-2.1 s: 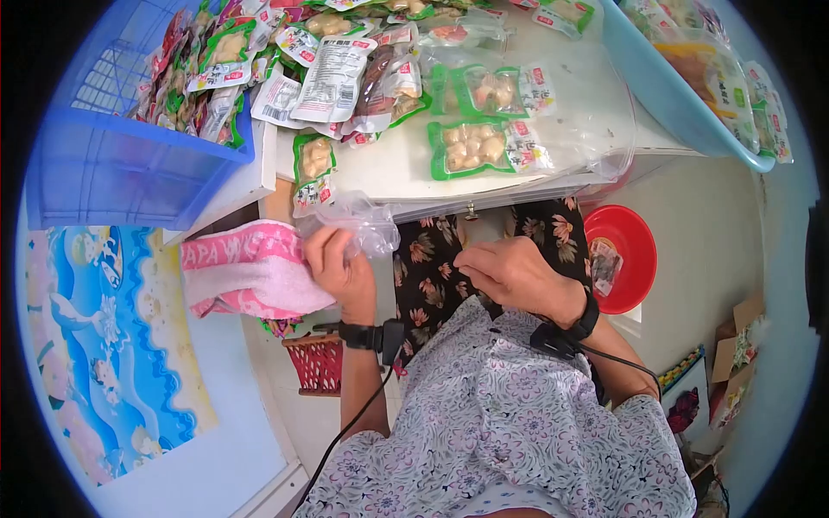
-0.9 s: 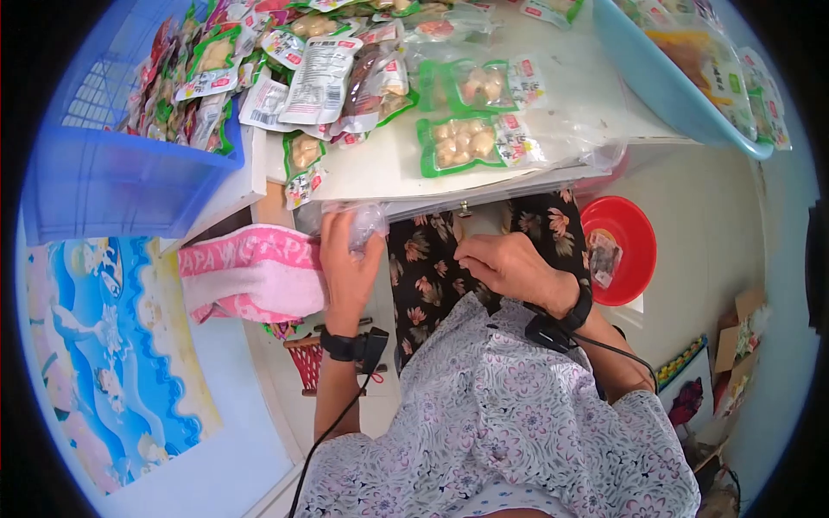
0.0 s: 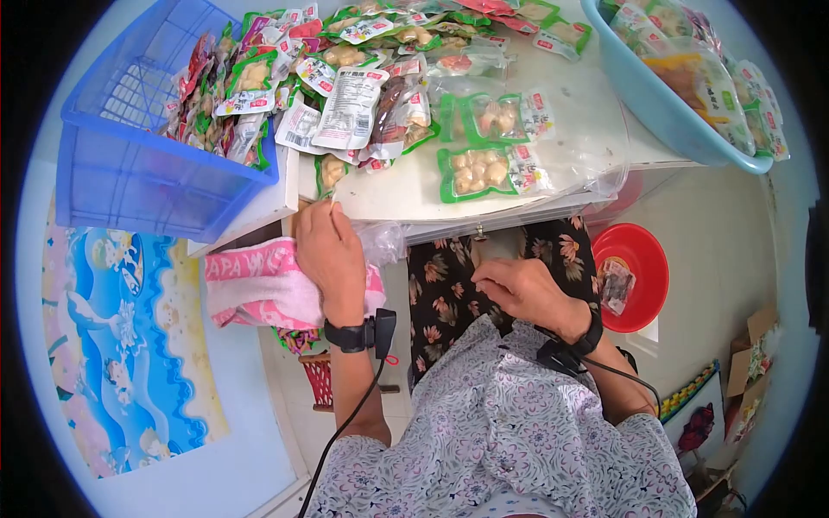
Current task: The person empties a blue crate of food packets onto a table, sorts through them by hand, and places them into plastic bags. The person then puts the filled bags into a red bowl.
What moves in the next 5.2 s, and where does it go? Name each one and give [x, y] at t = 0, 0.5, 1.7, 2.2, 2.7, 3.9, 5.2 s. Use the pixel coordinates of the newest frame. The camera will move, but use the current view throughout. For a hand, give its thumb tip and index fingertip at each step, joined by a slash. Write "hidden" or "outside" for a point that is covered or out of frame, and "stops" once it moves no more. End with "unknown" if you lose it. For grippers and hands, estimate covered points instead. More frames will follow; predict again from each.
green-edged snack packet: [332, 179] [384, 171] [668, 204] [685, 202] [685, 200] [644, 175] [480, 165]
clear zip bag with green packets: [525, 142] [525, 142] [525, 142] [537, 141] [535, 144] [552, 149] [519, 152]
left hand: [337, 211]/[329, 201] [370, 232]/[368, 217] [623, 181]/[611, 133] [627, 169]/[610, 158] [619, 166]/[609, 163] [612, 174]/[626, 166] [471, 168]/[433, 130]
right hand: [486, 287]/[481, 279] [489, 269]/[470, 242] [690, 222]/[685, 204] [702, 226]/[699, 209] [700, 223]/[701, 207] [664, 183]/[655, 167] [516, 166]/[501, 151]

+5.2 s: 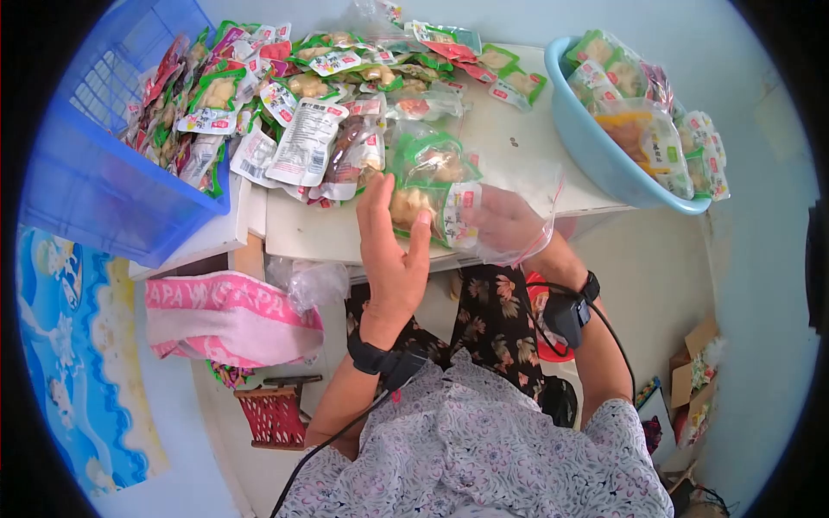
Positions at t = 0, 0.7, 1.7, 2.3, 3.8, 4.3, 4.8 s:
green-edged snack packet: hidden hidden [434, 99] [622, 236] [565, 196] [478, 191] [456, 150]
clear zip bag with green packets: [469, 201] [476, 187] [493, 197] [493, 197] [498, 190] [472, 181] [468, 180]
left hand: [423, 214]/[390, 176] [363, 154]/[352, 134] [416, 147]/[420, 158] [580, 273]/[580, 250] [574, 192]/[584, 169] [576, 177]/[592, 140] [577, 214]/[593, 176]
right hand: [463, 214]/[449, 198] [568, 198]/[560, 193] [595, 231]/[591, 219] [632, 259]/[627, 243] [581, 210]/[573, 199] [538, 190]/[532, 176] [493, 183]/[488, 161]

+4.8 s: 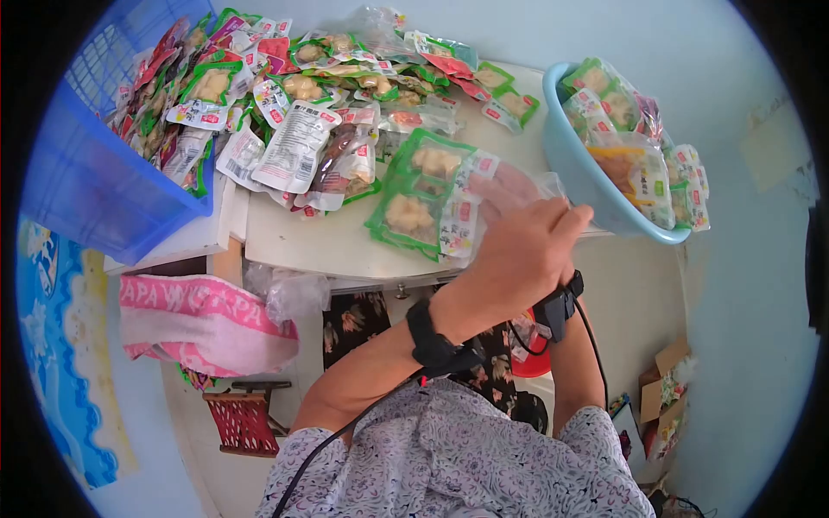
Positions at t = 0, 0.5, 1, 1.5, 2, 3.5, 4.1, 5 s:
clear zip bag with green packets: [460, 201] [474, 206] [468, 201] [437, 143] [465, 194] [438, 165] [410, 176] [441, 201]
left hand: [565, 243]/[585, 208] [467, 220]/[470, 185] [464, 217]/[464, 180] [440, 224]/[408, 167] [462, 232]/[383, 123] [430, 233]/[411, 162] [428, 240]/[412, 175] [425, 223]/[420, 178]
right hand: [482, 204]/[479, 182] [577, 222]/[571, 207] [510, 209]/[535, 168] [471, 71]/outside [538, 152]/[488, 76] [481, 219]/[482, 171] [486, 218]/[518, 130] [500, 196]/[506, 143]

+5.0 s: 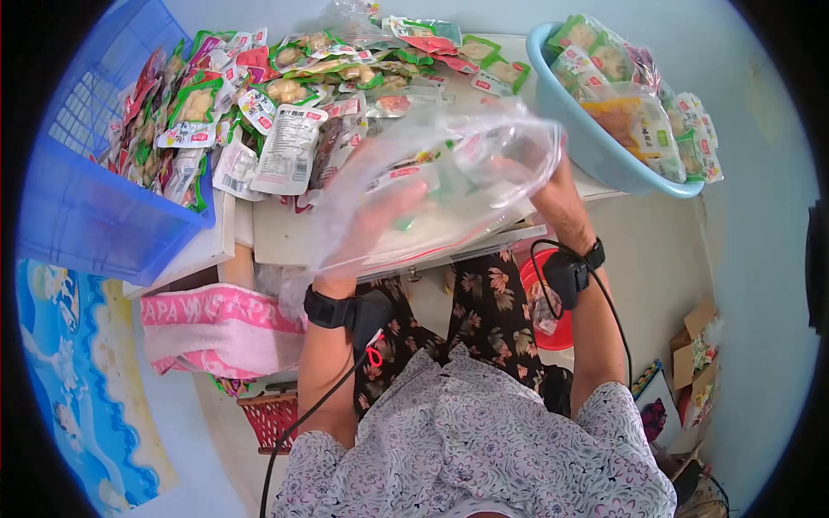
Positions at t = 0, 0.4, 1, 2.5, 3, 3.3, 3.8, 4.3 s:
clear zip bag with green packets: [434, 179] [444, 192] [444, 158] [458, 118] [460, 121] [462, 134] [473, 159] [477, 169]
left hand: [419, 203]/[408, 159] [436, 200]/[423, 152] [421, 146]/[413, 117] [327, 68]/[336, 34] [423, 141]/[433, 128] [414, 142]/[407, 107] [464, 188]/[454, 92] [445, 205]/[428, 126]
right hand: [493, 165]/[492, 111] [487, 181]/[480, 136] [497, 149]/[484, 104] [537, 101]/[511, 94] [554, 99]/[528, 102] [529, 106]/[526, 134] [509, 147]/[523, 160] [524, 145]/[540, 105]

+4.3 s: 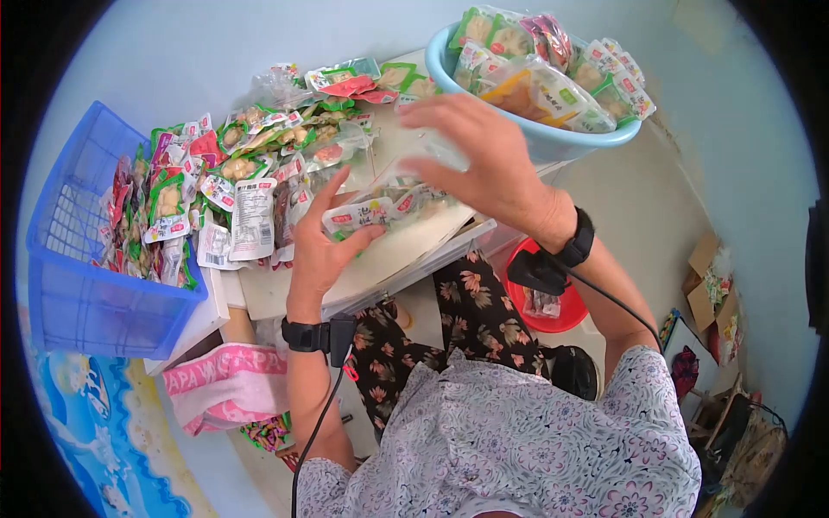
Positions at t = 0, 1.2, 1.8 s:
clear zip bag with green packets: [389, 194] outside [547, 49]
left hand: [380, 232]/[348, 169] [411, 213]/[389, 170] [408, 276]/[409, 246]
right hand: [411, 162]/[411, 123] [597, 7]/outside [573, 40]/[579, 8]

